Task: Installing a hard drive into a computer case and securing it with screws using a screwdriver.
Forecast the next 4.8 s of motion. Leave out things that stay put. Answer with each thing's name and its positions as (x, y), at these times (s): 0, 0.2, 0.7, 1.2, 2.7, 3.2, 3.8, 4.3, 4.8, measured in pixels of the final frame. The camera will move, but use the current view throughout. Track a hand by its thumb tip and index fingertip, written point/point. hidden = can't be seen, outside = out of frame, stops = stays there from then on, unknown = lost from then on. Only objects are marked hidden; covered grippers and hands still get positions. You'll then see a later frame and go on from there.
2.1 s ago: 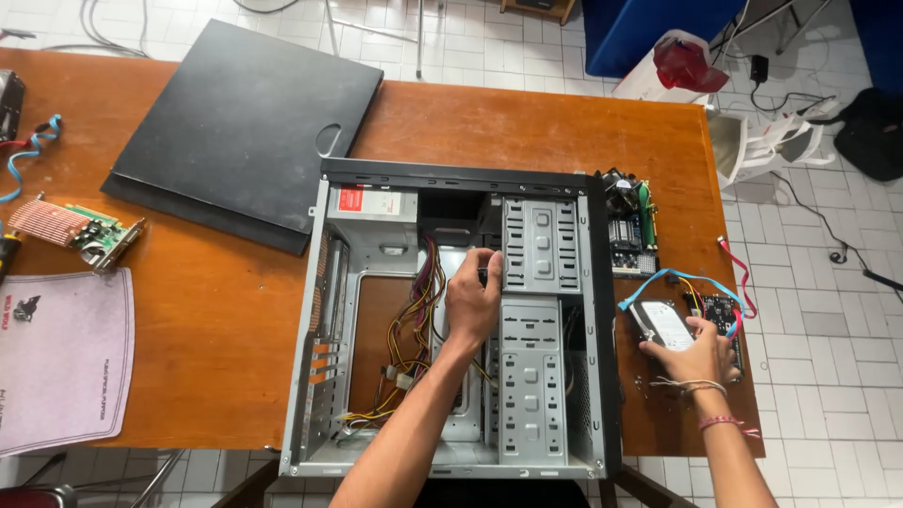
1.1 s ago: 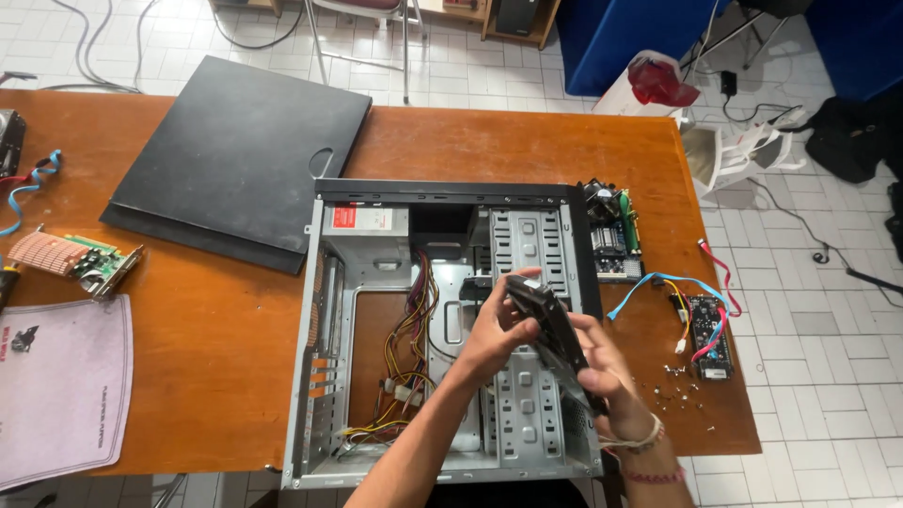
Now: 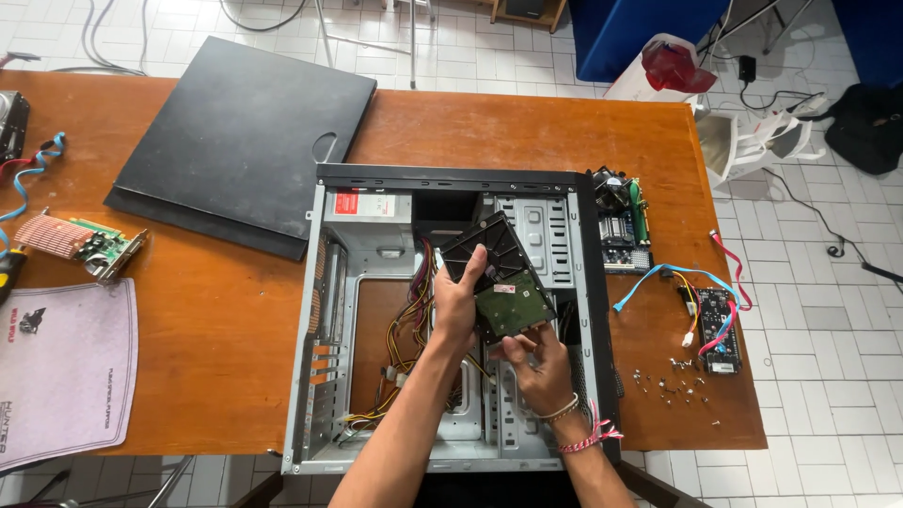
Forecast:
hard drive: (495, 278) (494, 278) (495, 279) (495, 280) (475, 268) (490, 278) (492, 278) (489, 278) (508, 324)
left hand: (481, 249)/(474, 256) (481, 248)/(472, 265) (483, 249)/(479, 262) (486, 254)/(480, 258) (441, 246)/(452, 250) (483, 258)/(478, 261) (486, 259)/(481, 263) (481, 256)/(476, 260) (509, 275)/(499, 276)
right hand: (505, 340)/(511, 314) (517, 337)/(505, 321) (524, 332)/(497, 346) (522, 329)/(493, 347) (526, 320)/(510, 322) (535, 316)/(530, 320) (537, 315)/(530, 325) (549, 313)/(532, 326) (515, 347)/(572, 302)

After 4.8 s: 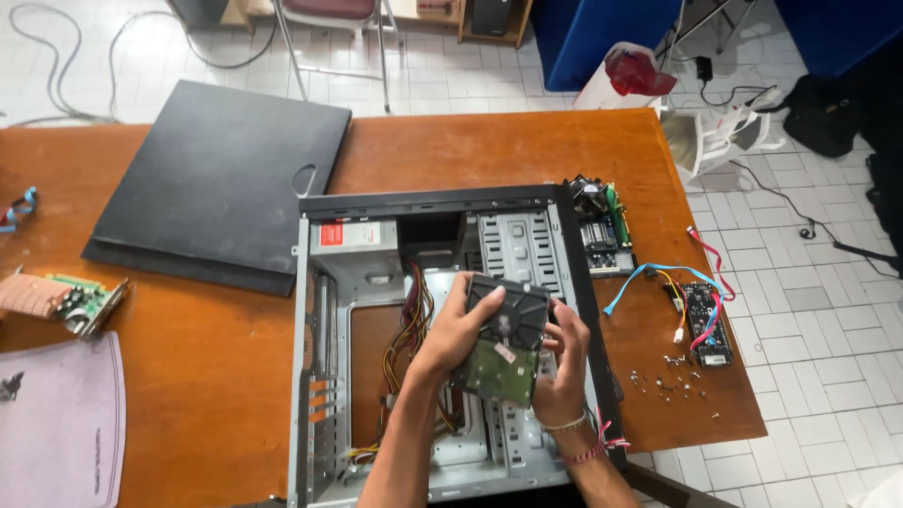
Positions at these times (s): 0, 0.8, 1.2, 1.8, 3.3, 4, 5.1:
hard drive: (502, 339) (536, 343) (498, 280) (419, 291) (469, 280) stops
left hand: (498, 290)/(489, 292) (472, 297)/(516, 283) (506, 372)/(427, 242) (386, 280)/(377, 304) (464, 247)/(457, 264) (470, 254)/(463, 257) (471, 262)/(468, 273)
right hand: (511, 360)/(563, 310) (551, 337)/(571, 330) (521, 284)/(529, 273) (557, 241)/(592, 216) (559, 230)/(573, 244) stops

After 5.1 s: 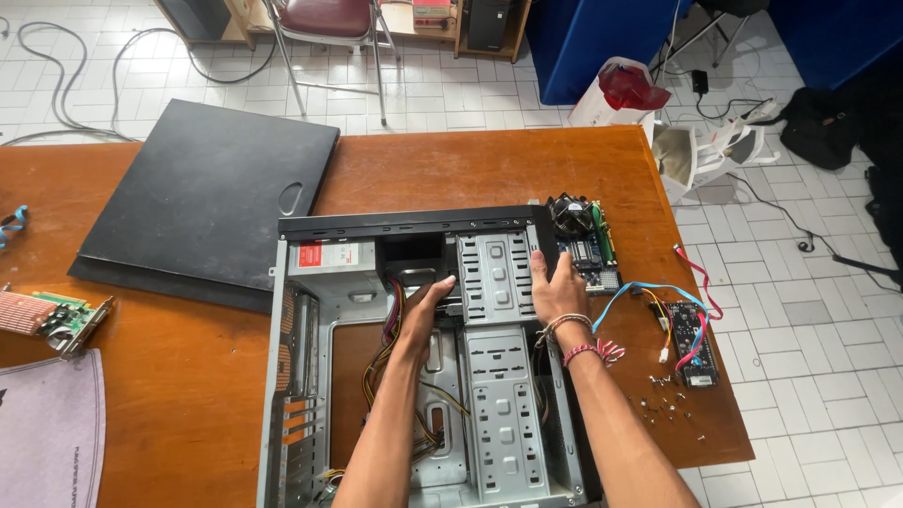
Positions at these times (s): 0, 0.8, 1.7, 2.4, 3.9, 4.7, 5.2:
left hand: (448, 283)/(447, 293) (453, 282)/(449, 298) (452, 283)/(446, 300) (451, 279)/(446, 296) (451, 281)/(450, 296) (452, 279)/(453, 287) (450, 283)/(456, 274)
right hand: (535, 251)/(551, 265) (537, 248)/(549, 264) (537, 248)/(549, 265) (537, 248)/(551, 263) (535, 248)/(549, 264) (653, 361)/(641, 354) (643, 430)/(648, 424)

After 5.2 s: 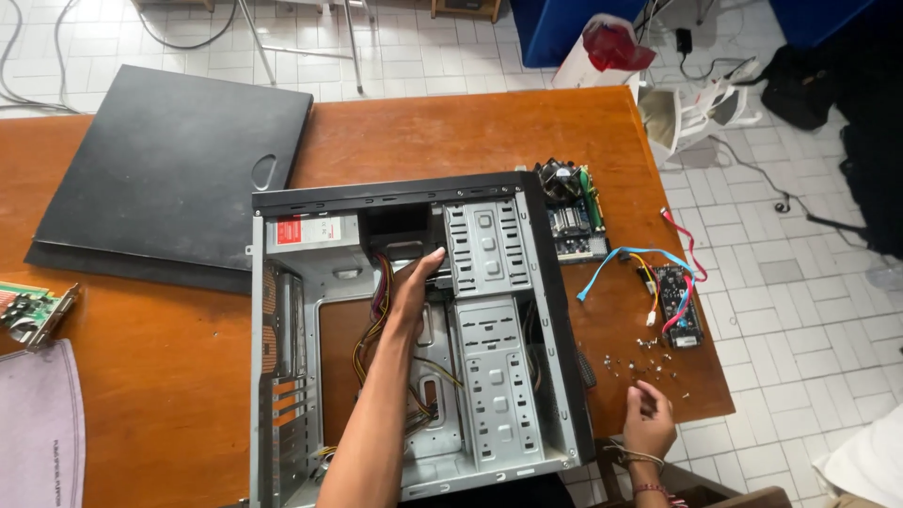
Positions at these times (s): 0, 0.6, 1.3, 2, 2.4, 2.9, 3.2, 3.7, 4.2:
small screw: hidden hidden hidden (637, 340) (639, 338) (631, 325) (601, 308) (568, 317) (548, 352)
right hand: (633, 391)/(638, 386) (621, 367)/(619, 358) (658, 355)/(656, 348) (642, 342)/(647, 330) (642, 344)/(647, 340) (634, 330)/(636, 327) (600, 314)/(607, 308) (565, 328)/(579, 330) (550, 359)/(580, 351)

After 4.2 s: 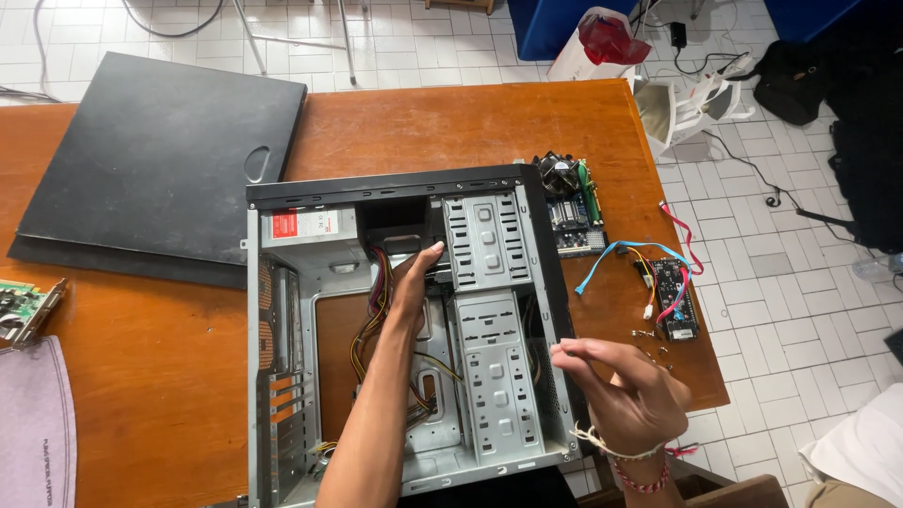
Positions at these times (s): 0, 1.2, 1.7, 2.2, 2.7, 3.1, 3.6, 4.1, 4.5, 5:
small screw: (555, 349) (592, 363) (601, 439) (582, 419) (518, 247) (509, 246) (516, 243) (505, 245) (518, 244) (518, 243)
right hand: (556, 355)/(588, 347) (567, 372)/(618, 365) (587, 470)/(697, 426) (572, 447)/(599, 406) (519, 249)/(527, 234) (511, 250)/(517, 240) (517, 250)/(515, 239) (504, 247)/(506, 245) (519, 249)/(520, 243) (520, 246)/(519, 241)

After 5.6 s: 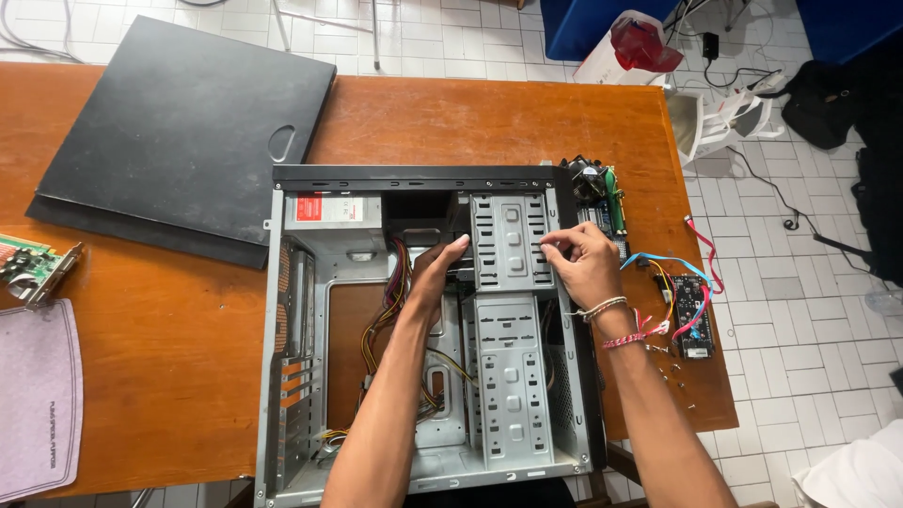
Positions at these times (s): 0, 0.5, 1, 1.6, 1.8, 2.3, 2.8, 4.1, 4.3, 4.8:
right hand: (547, 247)/(545, 239) (540, 245)/(538, 239) (538, 247)/(536, 242) (533, 246)/(531, 244) (535, 247)/(534, 244) (535, 248)/(533, 245) (538, 248)/(537, 245) (534, 247)/(537, 246) (534, 246)/(537, 246) (612, 316)/(614, 313)

